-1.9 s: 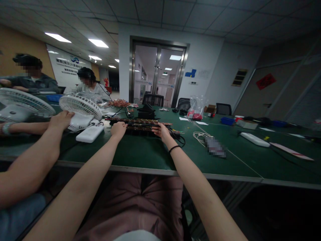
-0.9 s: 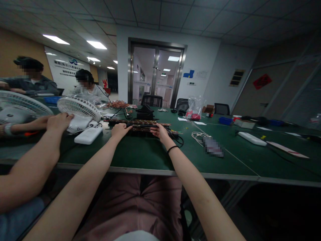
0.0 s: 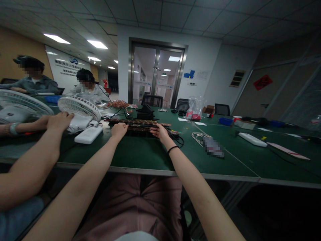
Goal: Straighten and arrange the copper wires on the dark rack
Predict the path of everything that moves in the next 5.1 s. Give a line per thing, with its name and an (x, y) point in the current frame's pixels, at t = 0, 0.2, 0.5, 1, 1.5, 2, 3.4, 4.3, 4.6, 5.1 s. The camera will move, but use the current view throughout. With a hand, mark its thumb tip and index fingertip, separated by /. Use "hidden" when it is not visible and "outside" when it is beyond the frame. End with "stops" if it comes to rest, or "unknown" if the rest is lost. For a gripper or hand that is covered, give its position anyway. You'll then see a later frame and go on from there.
right hand: (157, 125)/(155, 125) (157, 125)/(155, 125) (157, 125)/(155, 125) (157, 125)/(155, 125) (157, 125)/(154, 125) (157, 124)/(153, 125) (166, 124)/(161, 123) stops

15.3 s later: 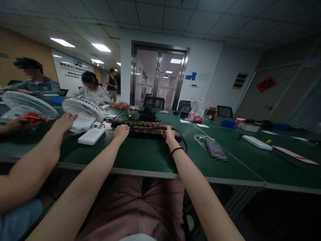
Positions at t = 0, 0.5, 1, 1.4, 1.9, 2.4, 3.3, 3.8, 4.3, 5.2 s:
left hand: (129, 128)/(128, 132) (129, 128)/(128, 132) (128, 127)/(127, 131) (126, 126)/(125, 127) (137, 129)/(128, 125) (138, 130)/(128, 127) (136, 128)/(126, 124) (137, 130)/(130, 124) (138, 132)/(132, 126) (132, 125)/(127, 127)

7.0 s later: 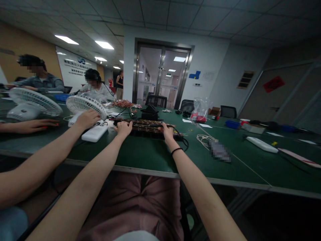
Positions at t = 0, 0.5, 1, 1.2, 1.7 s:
left hand: (131, 122)/(130, 125) (129, 122)/(127, 125) (141, 130)/(138, 126) (141, 132)/(138, 127) (141, 132)/(138, 128)

